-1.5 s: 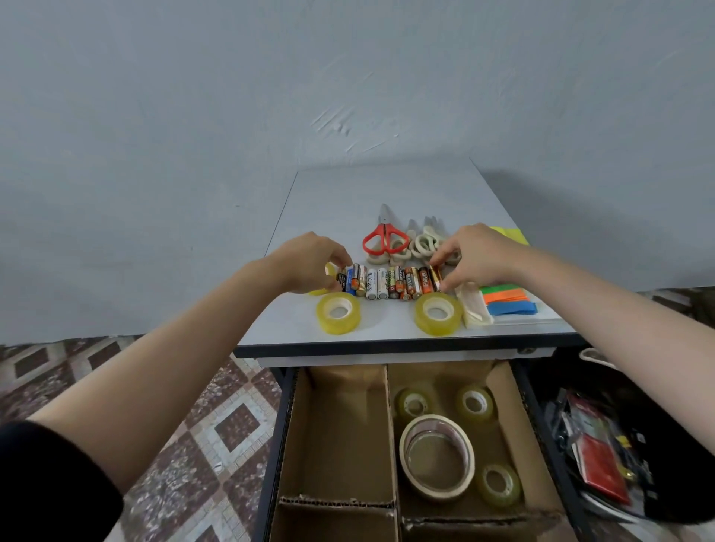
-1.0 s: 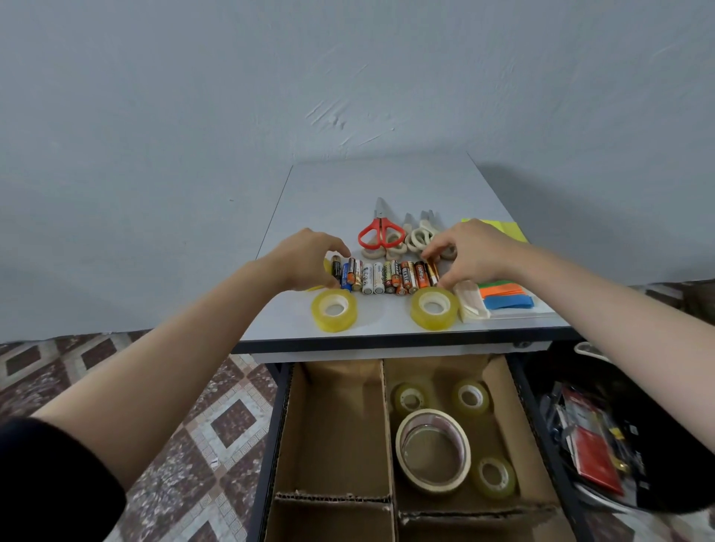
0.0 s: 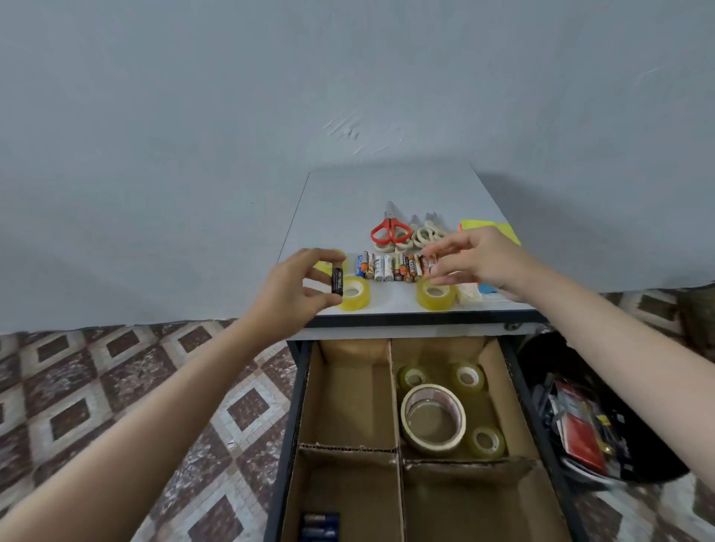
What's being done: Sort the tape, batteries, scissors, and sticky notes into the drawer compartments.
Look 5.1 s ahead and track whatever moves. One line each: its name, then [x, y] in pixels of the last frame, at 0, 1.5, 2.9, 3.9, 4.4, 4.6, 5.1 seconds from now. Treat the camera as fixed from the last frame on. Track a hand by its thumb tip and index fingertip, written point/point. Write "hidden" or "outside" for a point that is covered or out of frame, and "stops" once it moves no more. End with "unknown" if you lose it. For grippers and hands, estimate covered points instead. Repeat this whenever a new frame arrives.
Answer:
black battery: [337, 280] hidden [320, 506] stops
gold and white battery: [428, 266] [382, 444] hidden [323, 496] stops
left hand: [338, 295]/[345, 261] [321, 480]/[329, 486] [276, 450]/[295, 415] [296, 444]/[299, 414] [342, 390]/[340, 365] [347, 341]/[349, 324] [352, 249]/[357, 239]
right hand: [430, 278]/[421, 258] [378, 446]/[371, 427] [344, 483]/[337, 487] [334, 495]/[308, 464] [414, 376]/[410, 380] [445, 315]/[443, 311] [443, 260]/[427, 252]

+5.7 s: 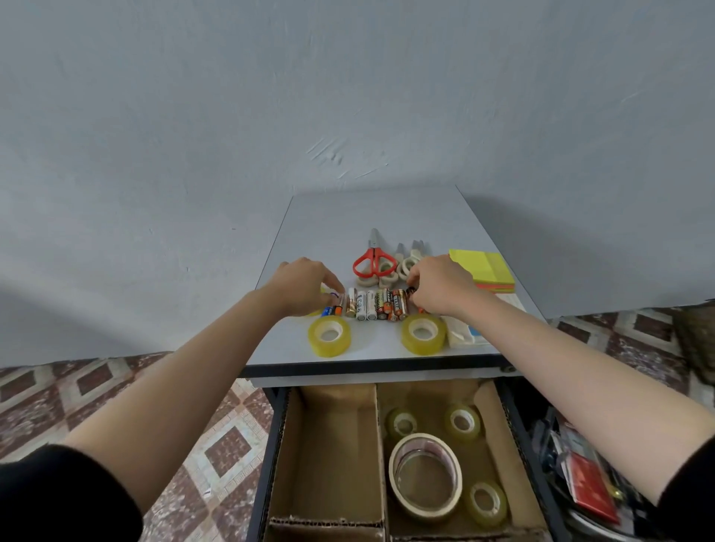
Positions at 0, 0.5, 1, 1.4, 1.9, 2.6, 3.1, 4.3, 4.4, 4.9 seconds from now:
blue battery: [328, 308] [333, 302] [329, 307] [332, 280] [290, 372] outside hidden outside stops
black and orange battery: [410, 300] [413, 294] [411, 285] [416, 282] [396, 349] [349, 470] [353, 469] outside outside outside
left hand: [339, 292]/[345, 287] [330, 307]/[342, 283] [334, 285]/[321, 286] [338, 267]/[334, 265] [299, 358]/[293, 355] outside/[322, 540] [302, 539]/[315, 541] [247, 529]/[277, 478] [237, 536]/[275, 486] [244, 536]/[282, 487]
right hand: [417, 292]/[410, 285] [424, 298]/[414, 288] [426, 294]/[425, 294] [427, 289]/[425, 286] [399, 351]/[395, 333] [355, 472]/[349, 463] [358, 472]/[353, 461] outside outside outside

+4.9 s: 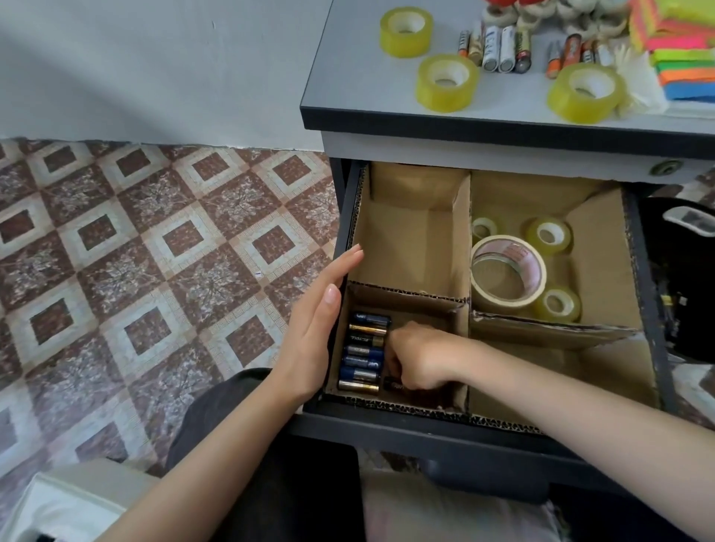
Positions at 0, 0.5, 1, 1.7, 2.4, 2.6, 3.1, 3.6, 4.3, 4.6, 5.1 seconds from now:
dark red and black battery: [588, 53] [588, 53] [588, 53] [588, 53] hidden hidden hidden outside [381, 332] hidden hidden
orange battery: [572, 50] [572, 50] [572, 50] [572, 50] [572, 50] [571, 48] [567, 41] [573, 7] [489, 291] [472, 291] [473, 288]
left hand: [345, 277]/[365, 254] [340, 276]/[368, 257] [356, 285]/[375, 263] [431, 182]/[449, 145] [556, 48]/[569, 10] [556, 63]/[568, 18] [552, 70]/[556, 16] outside [394, 334]/[396, 309] [380, 330]/[390, 326] [377, 304]/[381, 300]
right hand: [400, 373]/[395, 373] [397, 368]/[389, 371] [409, 335]/[403, 348] [594, 152]/[584, 157] [608, 26]/[571, 18] [579, 41]/[562, 30] [549, 69]/[557, 35] [546, 38]/[545, 3] [481, 287]/[476, 279] [467, 289]/[460, 275] [469, 288]/[461, 272]

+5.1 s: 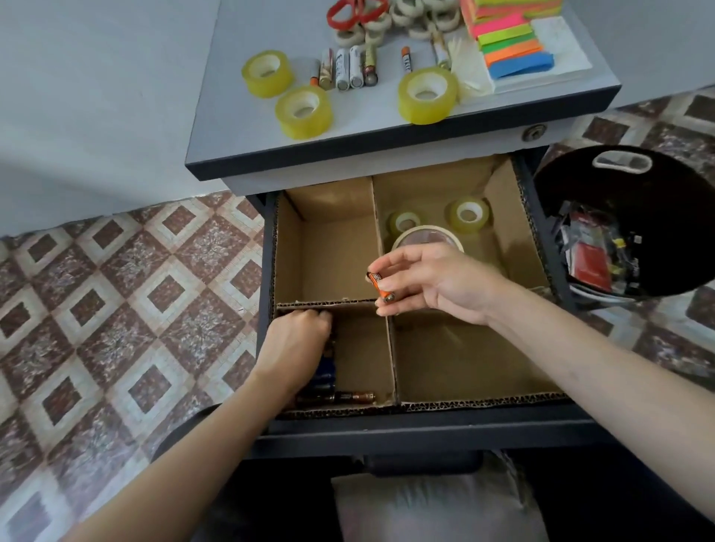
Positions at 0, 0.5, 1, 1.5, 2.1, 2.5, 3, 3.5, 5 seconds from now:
orange battery: [380, 287] [384, 291] [382, 292] [374, 305] [341, 372] [354, 391] [351, 387] stops
left hand: [317, 319]/[325, 313] [307, 327]/[313, 325] [310, 347]/[325, 318] [306, 358]/[306, 313] [293, 358]/[254, 303] [292, 357]/[259, 298] [290, 358]/[270, 301] [286, 359]/[275, 305] [322, 51]/[324, 31]
right hand: [376, 287]/[367, 274] [380, 294]/[371, 278] [383, 297]/[370, 280] [376, 317]/[354, 288] [350, 366]/[350, 366] [350, 373]/[350, 367] [347, 368]/[345, 360] [353, 363]/[350, 356] [437, 64]/[429, 30]

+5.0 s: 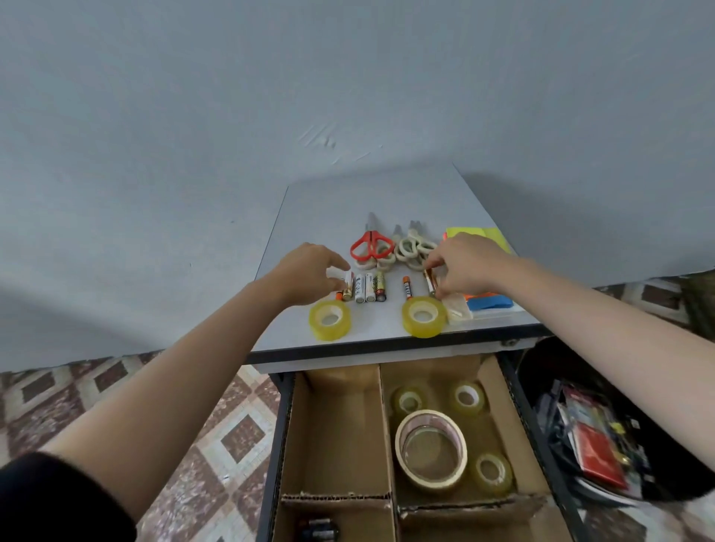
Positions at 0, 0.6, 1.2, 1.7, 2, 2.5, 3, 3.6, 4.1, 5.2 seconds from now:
gold and white battery: [347, 286] [350, 285] [325, 240] [311, 514] outside outside outside outside stops
gold and white battery: [429, 280] [427, 279] [424, 253] [415, 446] [378, 490] [367, 494] [369, 493] [366, 506] outside outside
left hand: [346, 279]/[348, 263] [351, 297]/[359, 262] [333, 257]/[336, 219] [310, 510]/[324, 481] outside/[325, 521] outside outside [272, 509]/[279, 458] [285, 508]/[286, 455] [287, 516]/[283, 451]
right hand: [429, 292]/[422, 267] [423, 292]/[412, 259] [422, 269]/[414, 243] [411, 434]/[401, 426] [374, 497]/[367, 458] [364, 500]/[353, 472] [367, 500]/[355, 471] [365, 512]/[347, 476] outside outside

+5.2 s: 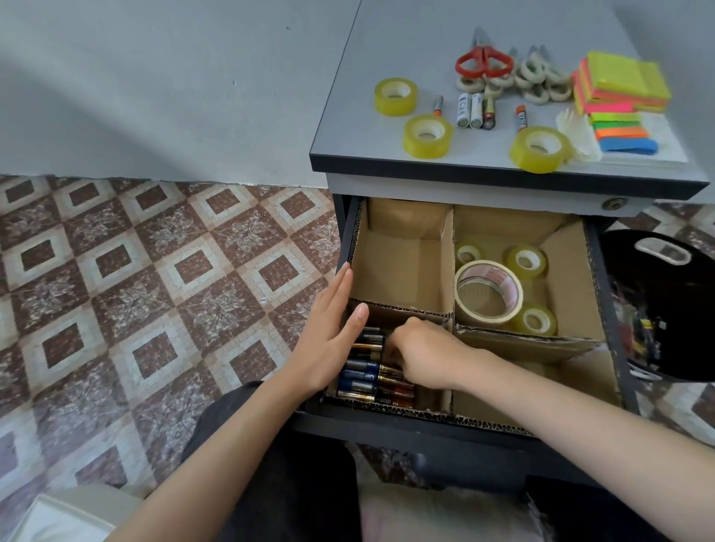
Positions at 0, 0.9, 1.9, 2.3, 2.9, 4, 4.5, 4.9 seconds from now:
gold and white battery: [391, 370] [408, 374] stops
white battery: [464, 110] [464, 110] [462, 103] [462, 52] [437, 284] [410, 361] stops
white battery: [476, 111] [476, 111] [477, 105] [502, 62] [481, 262] [451, 301] stops
left hand: [366, 305]/[353, 262] [392, 241]/[385, 211] [465, 130]/[466, 78] [464, 81]/[469, 12] [446, 300]/[440, 281] [407, 365]/[418, 349] [407, 350]/[423, 350] [418, 351]/[426, 351]
right hand: [401, 356]/[395, 362] [564, 238]/[553, 238] [465, 127]/[475, 72] [483, 87]/[497, 36] [473, 245]/[462, 247] [441, 308]/[435, 281] stops

